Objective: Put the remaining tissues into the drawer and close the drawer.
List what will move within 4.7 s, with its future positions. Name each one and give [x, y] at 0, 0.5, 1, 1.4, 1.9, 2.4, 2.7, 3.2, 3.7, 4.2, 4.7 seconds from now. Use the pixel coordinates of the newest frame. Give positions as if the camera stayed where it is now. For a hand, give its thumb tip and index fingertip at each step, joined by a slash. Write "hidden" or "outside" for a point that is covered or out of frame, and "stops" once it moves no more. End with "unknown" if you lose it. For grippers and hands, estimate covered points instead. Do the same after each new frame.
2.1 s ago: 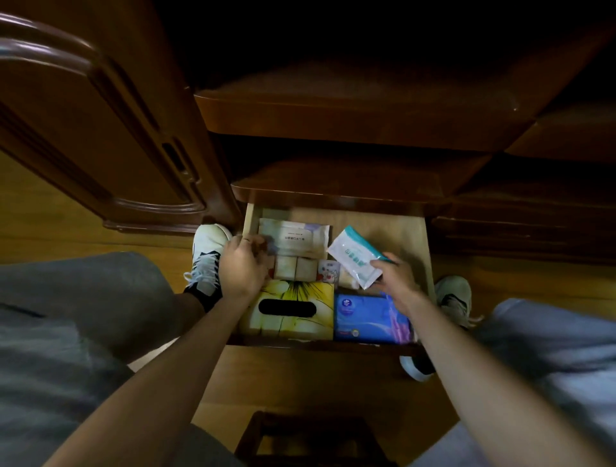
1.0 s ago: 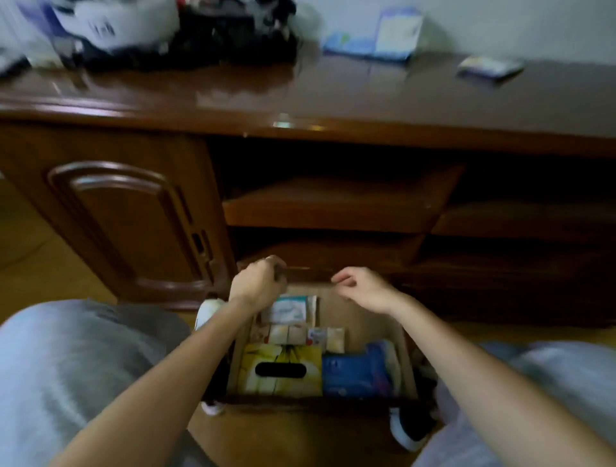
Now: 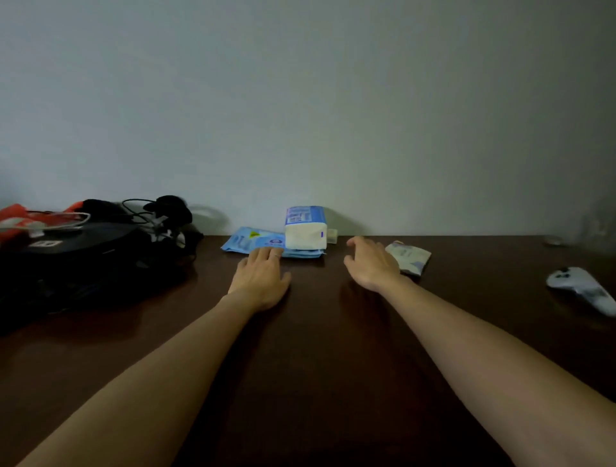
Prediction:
blue soft tissue pack: [306, 228] [300, 228] [306, 270] outside outside outside outside outside outside outside outside
small beige pocket tissue pack: [332, 236] [324, 240] [340, 294] outside outside outside outside outside outside stops
light blue flat wipes pack: [262, 243] [262, 243] [220, 301] [214, 376] stops
left hand: [289, 270]/[279, 243] [310, 243]/[299, 224] [340, 295]/[291, 269] outside/[289, 465] outside outside outside outside outside outside outside
right hand: [347, 254]/[348, 241] [324, 242]/[326, 236] [329, 298]/[342, 286] [439, 459]/[449, 405] outside outside outside outside outside outside outside

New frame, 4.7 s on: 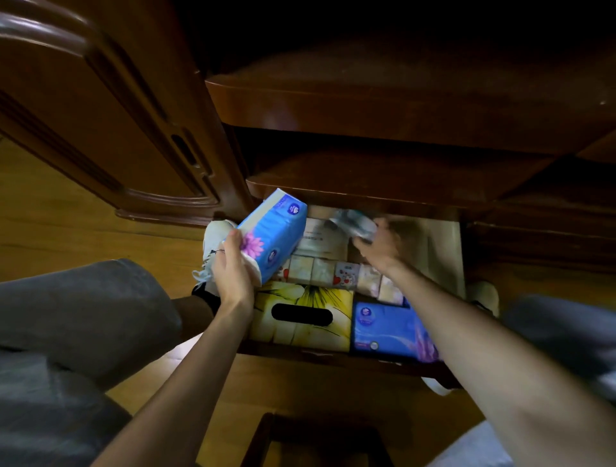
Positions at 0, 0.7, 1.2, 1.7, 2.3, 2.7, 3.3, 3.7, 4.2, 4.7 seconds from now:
teal and white wipes packet: [354, 225] [306, 239] stops
blue soft tissue pack: [270, 234] [373, 264] [399, 239] [379, 240] [383, 246] [385, 252] stops
light blue flat wipes pack: outside outside outside outside outside outside outside outside hidden [297, 278]
cream and lilac wipes pack: outside outside outside outside outside outside outside outside outside [413, 195]
left hand: [238, 232]/[250, 236] [372, 286]/[356, 241] [339, 269]/[327, 247] [326, 276]/[326, 261] [340, 270]/[343, 260] outside outside outside unknown
right hand: [355, 239]/[370, 224] [377, 236]/[368, 242] [412, 231]/[426, 230] [387, 234]/[409, 230] [397, 245]/[411, 228] outside outside outside unknown

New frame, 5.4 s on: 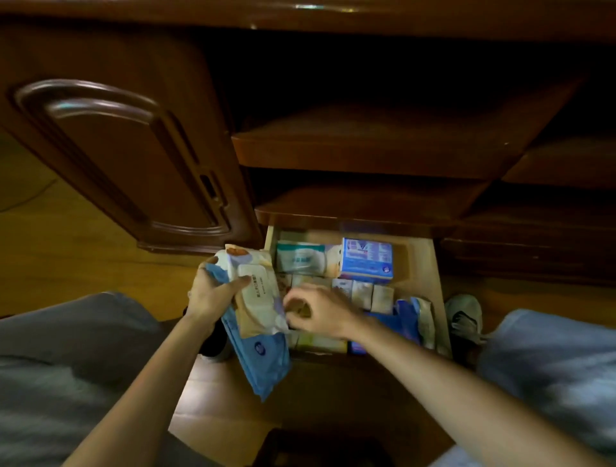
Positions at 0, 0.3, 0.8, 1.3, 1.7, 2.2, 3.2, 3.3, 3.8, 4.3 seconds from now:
teal and white wipes packet: [300, 258] [300, 258] [297, 254] [316, 253] [357, 272] [403, 239] [420, 244] [425, 243] [421, 241] [326, 253]
blue soft tissue pack: [367, 260] [366, 255] [370, 244] stops
light blue flat wipes pack: [252, 342] [256, 332] [259, 325] [268, 320] [319, 313] [303, 269] [329, 263] [329, 264] [325, 274] [313, 274]
cream and lilac wipes pack: [254, 291] [252, 288] [256, 284] [267, 277] [330, 267] [377, 235] [398, 235] [403, 237] [400, 235] [315, 267]
left hand: [250, 280]/[228, 272] [249, 278]/[220, 258] [252, 275]/[234, 258] [258, 269]/[243, 258] [306, 262]/[309, 270] [298, 279]/[294, 279] [345, 278]/[329, 232] [337, 290]/[331, 239] [318, 292]/[326, 259] [279, 248]/[271, 231]
right hand: [288, 312]/[284, 304] [375, 278]/[367, 249] [305, 265]/[306, 243] [309, 262]/[318, 252] [334, 283]/[341, 277] [376, 253]/[383, 250] [394, 253]/[403, 245] [399, 254]/[408, 244] [396, 252]/[407, 237] [333, 265]/[329, 257]

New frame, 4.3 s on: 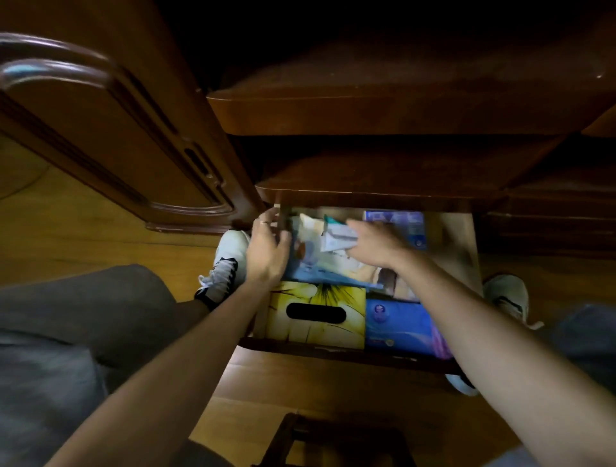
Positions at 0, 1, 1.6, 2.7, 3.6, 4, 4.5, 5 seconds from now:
teal and white wipes packet: [339, 236] [333, 240] [316, 291] [392, 235] [370, 242] [350, 249] [339, 234] [330, 258]
cream and lilac wipes pack: [327, 250] [258, 248] [212, 229] [321, 248] [332, 245] [324, 252] [340, 252] [340, 252]
left hand: [284, 230]/[275, 211] [252, 245]/[251, 239] [217, 235]/[221, 231] [311, 237]/[304, 240] [324, 249]/[323, 223] [323, 280]/[332, 233] [317, 241]/[303, 208] [327, 266]/[321, 232]
right hand: [348, 249]/[344, 238] [343, 258]/[341, 249] [340, 289]/[329, 289] [398, 253]/[404, 219] [367, 258]/[377, 231] [354, 268]/[353, 233] [348, 226]/[347, 224] [355, 231]/[363, 213]

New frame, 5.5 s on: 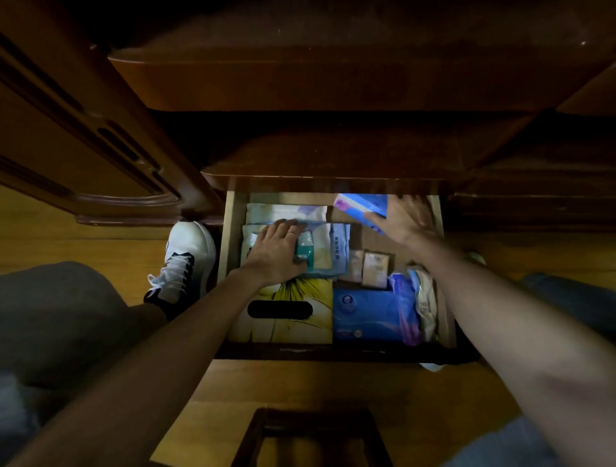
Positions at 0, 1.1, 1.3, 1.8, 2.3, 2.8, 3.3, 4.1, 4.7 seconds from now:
teal and white wipes packet: [302, 250] [285, 256] [285, 256] [285, 256] [285, 256] [285, 256] [285, 256] [285, 256] hidden
blue soft tissue pack: [368, 210] [393, 213] [391, 214] [373, 221] [369, 225] [371, 217] stops
wooden drawer: [334, 277] [334, 277] [334, 277] [334, 277] [334, 277] [334, 277] [336, 277] [336, 252] [335, 250]
left hand: [308, 264]/[303, 220] [360, 259]/[366, 241] [362, 268]/[383, 249] [341, 255]/[346, 254] [301, 247]/[287, 212] [288, 261]/[293, 222] [257, 360]/[268, 338] [273, 234]/[286, 210] [278, 226]/[290, 210]
right hand: [366, 213]/[390, 198] [386, 222]/[403, 202] [380, 225]/[394, 193] [366, 249]/[367, 217] [368, 247]/[365, 216] [392, 262]/[385, 243] [379, 356]/[370, 342] [373, 316]/[363, 301] [372, 314]/[363, 303]

